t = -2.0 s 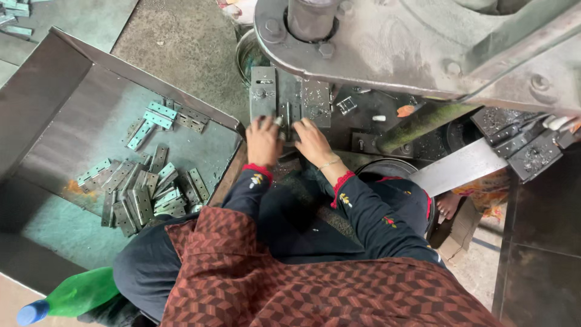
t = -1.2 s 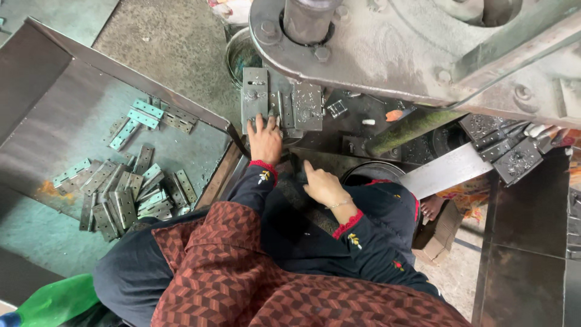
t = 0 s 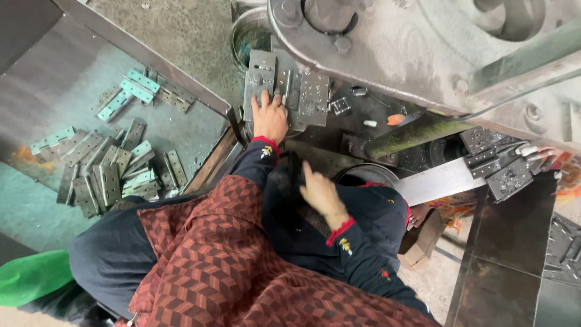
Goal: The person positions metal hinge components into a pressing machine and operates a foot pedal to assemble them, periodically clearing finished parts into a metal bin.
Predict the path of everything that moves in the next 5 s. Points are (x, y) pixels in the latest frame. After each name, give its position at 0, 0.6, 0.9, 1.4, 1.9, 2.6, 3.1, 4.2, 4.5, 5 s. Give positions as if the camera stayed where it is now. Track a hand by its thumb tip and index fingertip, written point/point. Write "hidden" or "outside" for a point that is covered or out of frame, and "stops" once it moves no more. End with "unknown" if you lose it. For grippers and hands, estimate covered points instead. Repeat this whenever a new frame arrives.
steel hinge: (289, 87) (292, 84) (290, 83) (290, 75) (291, 65) (289, 72) stops
steel hinge: (172, 170) (172, 170) (172, 170) (172, 170) (172, 170) (165, 165) (201, 142) (241, 110) (294, 103) (289, 104)
left hand: (281, 111)/(280, 101) (286, 109)/(283, 100) (283, 106)/(283, 96) (284, 107)/(282, 94) (283, 101)/(281, 91) (184, 165)/(161, 160) (196, 145)/(184, 130) (235, 115)/(228, 98) (276, 115)/(276, 93) (284, 127)/(280, 120)

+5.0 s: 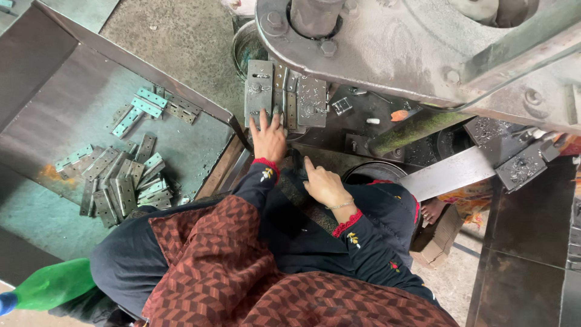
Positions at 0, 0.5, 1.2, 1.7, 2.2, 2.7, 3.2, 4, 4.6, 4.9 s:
steel hinge: (285, 109) (284, 96) (284, 90) (284, 83) (283, 90) (283, 124) (301, 125) (280, 101) (284, 109) (285, 100)
left hand: (284, 131)/(279, 125) (280, 123)/(279, 110) (279, 108)/(279, 93) (279, 106)/(280, 91) (278, 116)/(277, 104) (275, 141)/(276, 128) (280, 120)/(281, 115) (281, 128)/(279, 122) (290, 129)/(286, 122) (283, 123)/(280, 118)
right hand: (306, 185)/(308, 156) (308, 189)/(311, 160) (305, 191)/(307, 165) (306, 188)/(308, 162) (304, 191)/(309, 163) (302, 190)/(307, 161) (316, 131)/(323, 117) (303, 187)/(305, 158) (305, 186)/(306, 157) (305, 187)/(309, 162)

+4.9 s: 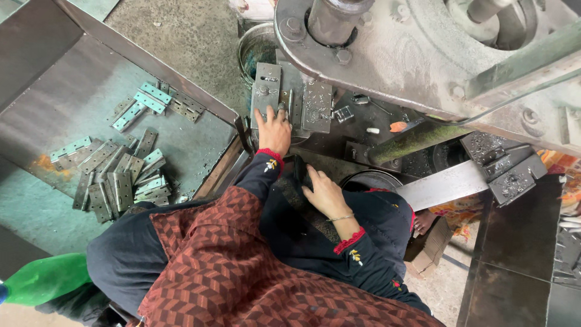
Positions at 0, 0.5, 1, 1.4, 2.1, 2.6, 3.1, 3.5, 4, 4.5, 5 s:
steel hinge: (290, 105) (289, 96) (289, 87) stops
left hand: (285, 127)/(282, 123) (285, 117)/(283, 106) (282, 107)/(281, 97) (284, 114)/(283, 100) (226, 120)/(216, 103) (116, 143)/(102, 135) (109, 205)/(92, 199) (135, 217)/(112, 203) (172, 172)/(152, 159) (128, 159)/(122, 148) (155, 149)/(129, 157)

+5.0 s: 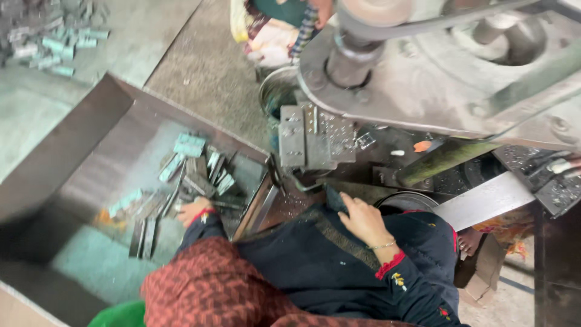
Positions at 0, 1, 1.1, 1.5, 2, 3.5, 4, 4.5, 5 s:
black lever handle: (334, 200) (348, 200) (348, 197) (344, 201) (344, 201) (337, 205) (339, 205) (340, 208) (337, 210)
steel hinge: (184, 203) (213, 172) (242, 168) (318, 157) (319, 157) (312, 146) (314, 140) (316, 138) (311, 131)
left hand: (196, 198)/(174, 208) (214, 175)/(197, 155) (244, 173)/(231, 153) (306, 163)/(302, 147) (321, 177)/(312, 169) (313, 164)/(306, 159) (310, 161)/(308, 153) (309, 157)/(308, 148) (308, 157)/(306, 149)
right hand: (341, 214)/(344, 192) (336, 221)/(341, 197) (336, 222)/(340, 198) (338, 222)/(341, 196) (338, 220)/(342, 195) (338, 223)/(340, 196) (342, 224)/(345, 196) (343, 223)/(344, 196) (342, 231)/(345, 204)

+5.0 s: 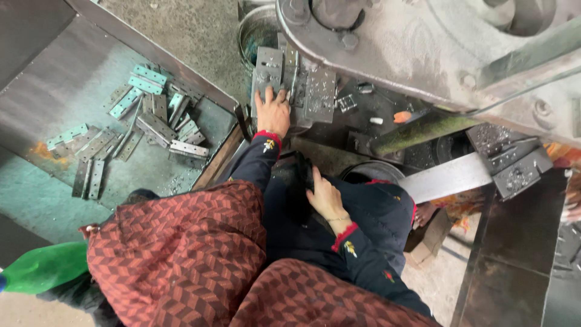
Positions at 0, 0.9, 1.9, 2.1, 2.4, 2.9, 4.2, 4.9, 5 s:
black lever handle: (305, 172) (303, 176) (313, 175) (316, 174) (318, 170) (318, 170) (308, 176) stops
steel hinge: (294, 82) (296, 81) (297, 118) (298, 121) (293, 128) (299, 122) (296, 97) (299, 88) (301, 87)
left hand: (286, 111)/(286, 102) (286, 105)/(287, 95) (285, 139)/(285, 130) (285, 141)/(286, 132) (282, 139)/(282, 130) (279, 124)/(272, 106) (296, 123)/(289, 113) (291, 107)/(292, 96) (292, 104)/(291, 96)
right hand: (309, 193)/(317, 167) (306, 196)/(314, 172) (307, 191)/(319, 166) (308, 192)/(320, 167) (305, 169)/(319, 154) (318, 131)/(323, 122) (310, 197)/(318, 169) (311, 191)/(319, 165) (310, 192)/(318, 168)

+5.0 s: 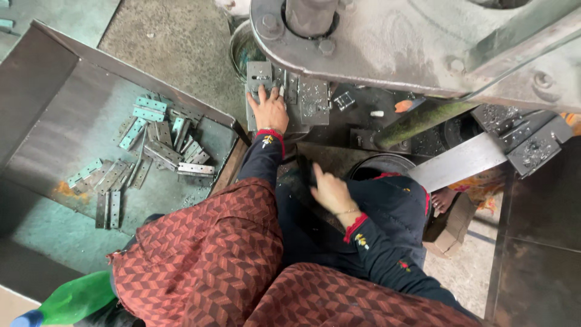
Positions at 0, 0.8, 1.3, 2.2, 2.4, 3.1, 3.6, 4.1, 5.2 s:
steel hinge: (286, 86) (279, 78) (280, 75) (280, 75) (280, 75) (280, 75) hidden hidden hidden
steel hinge: (195, 170) (195, 170) (182, 170) (185, 136) (271, 114) (287, 111) (282, 95) (283, 90) (282, 76)
left hand: (280, 105)/(278, 97) (273, 111)/(269, 93) (194, 165)/(173, 173) (195, 140)/(174, 131) (259, 112)/(240, 89) (290, 131)/(282, 127) (284, 117)/(278, 106) (280, 113)/(277, 102) (280, 105)/(278, 92)

